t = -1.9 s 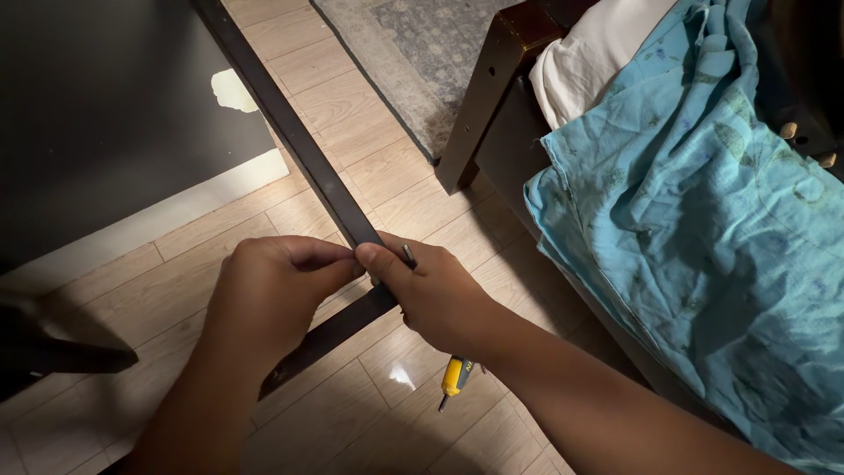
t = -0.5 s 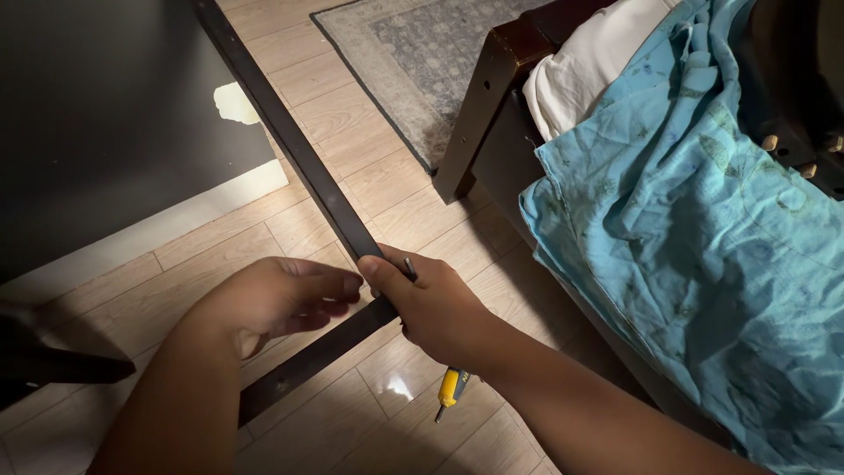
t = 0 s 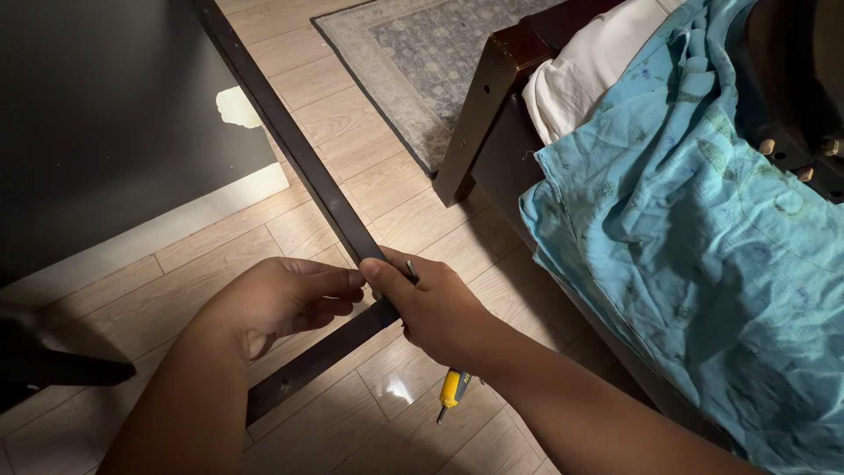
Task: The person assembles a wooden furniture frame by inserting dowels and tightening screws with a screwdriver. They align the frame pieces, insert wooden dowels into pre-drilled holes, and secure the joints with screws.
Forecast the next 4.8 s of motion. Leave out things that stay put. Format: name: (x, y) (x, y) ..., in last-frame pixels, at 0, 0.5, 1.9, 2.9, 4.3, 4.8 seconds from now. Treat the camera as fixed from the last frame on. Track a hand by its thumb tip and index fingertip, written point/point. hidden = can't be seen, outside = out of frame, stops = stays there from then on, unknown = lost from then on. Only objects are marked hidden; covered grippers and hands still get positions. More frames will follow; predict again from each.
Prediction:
yellow and black T-handle screwdriver: (454, 381) (455, 381) (466, 372) (502, 419) (504, 420) (493, 416)
long dark wooden rail: (293, 140) (296, 143) (310, 132) (305, 141) stops
dark wooden side frame: (322, 354) (323, 356) (341, 336) (351, 327) stops
left hand: (353, 273)/(355, 289) (356, 274)/(362, 294) (374, 222)/(374, 238) (367, 227)/(368, 242) stops
right hand: (366, 261)/(367, 294) (365, 261)/(363, 292) (383, 250)/(369, 257) (416, 318)/(405, 329) (418, 343)/(433, 343) (414, 312)/(428, 338)

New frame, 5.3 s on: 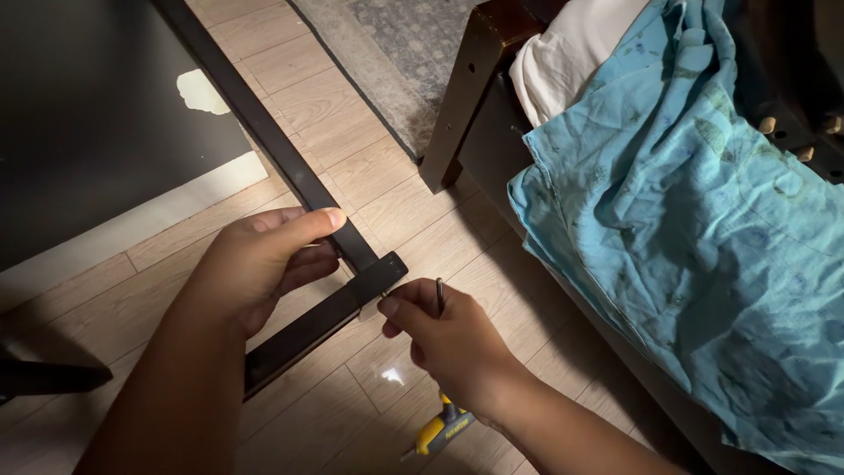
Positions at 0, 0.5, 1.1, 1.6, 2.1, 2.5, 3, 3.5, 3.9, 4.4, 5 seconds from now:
yellow and black T-handle screwdriver: (446, 425) (432, 425) (455, 399) (473, 426) (507, 447) (505, 441) (500, 443) (504, 462) (479, 455) (483, 438) (455, 428)
long dark wooden rail: (264, 129) (270, 130) (255, 113) (251, 108) (249, 110) (251, 115) (251, 111) (251, 102) (264, 104) (255, 102) (246, 111)
left hand: (332, 213)/(340, 225) (331, 207)/(341, 224) (326, 208)/(332, 223) (327, 207)/(333, 223) (327, 209)/(332, 225) (329, 209)/(334, 227) (329, 210)/(332, 227) (323, 200)/(339, 219) (327, 195)/(338, 214) (333, 205)/(335, 220) (328, 203)/(334, 215)
right hand: (384, 303)/(382, 315) (391, 286)/(365, 321) (406, 334)/(392, 339) (412, 335)/(400, 309) (406, 353)/(425, 363) (405, 344)/(426, 354) (412, 340)/(419, 349) (400, 324)/(385, 332) (405, 319)/(381, 331) (393, 312)/(380, 325) (386, 294)/(388, 301)

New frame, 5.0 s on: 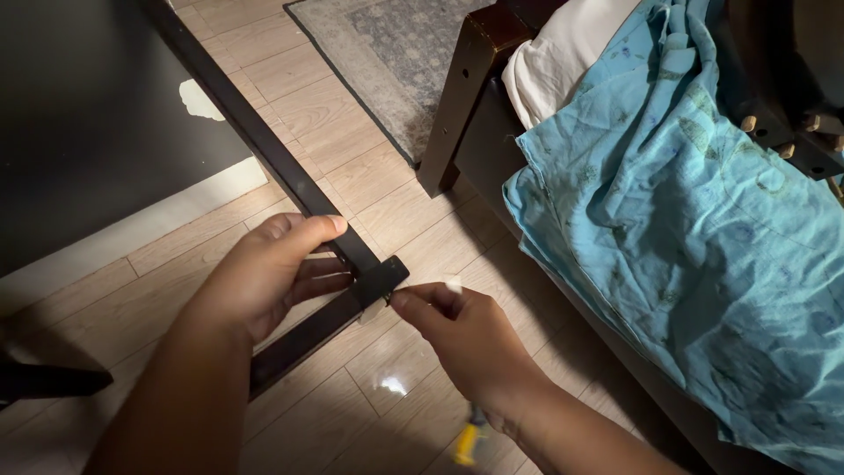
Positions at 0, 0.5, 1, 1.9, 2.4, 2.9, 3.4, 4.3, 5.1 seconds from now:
yellow and black T-handle screwdriver: (470, 435) (470, 402) (446, 410) (453, 365) (451, 449) (504, 447) (570, 444) (543, 441) (558, 442)
long dark wooden rail: (257, 135) (264, 113) (292, 105) (285, 117) (276, 130) (277, 125) (276, 116) (291, 128) (291, 131)
brass bolt: (388, 297) hidden hidden (417, 283) (418, 279) (418, 279) (418, 279) (427, 273) (429, 274)
left hand: (338, 219)/(342, 230) (342, 213)/(346, 227) (360, 192)/(361, 208) (375, 201)/(370, 208) (371, 205)/(378, 210) (375, 208)/(380, 214) (379, 204)/(378, 206) (389, 202)/(386, 204) (389, 197)/(388, 205)
right hand: (396, 305)/(397, 312) (398, 294)/(397, 306) (400, 283)/(387, 301) (424, 285)/(431, 292) (485, 336)/(476, 344) (502, 407)/(513, 363) (517, 438)/(548, 365) (530, 397)/(510, 363) (542, 396)/(522, 363)

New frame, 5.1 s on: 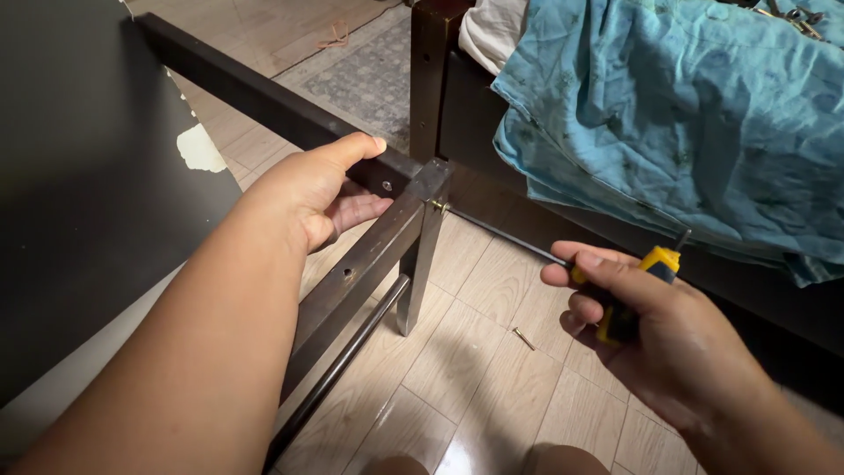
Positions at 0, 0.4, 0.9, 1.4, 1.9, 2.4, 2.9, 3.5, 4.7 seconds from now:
yellow and black T-handle screwdriver: (625, 296) (603, 314) (631, 287) (585, 317) (585, 287) (588, 318) (601, 300) (587, 319) (546, 307)
right hand: (590, 256)/(558, 250) (577, 271)/(548, 268) (570, 281)/(545, 266) (547, 369)/(514, 250) (546, 282)/(557, 265) (505, 255)/(503, 278) (516, 271)/(531, 262) (513, 272)/(514, 264) (444, 219)/(463, 227)

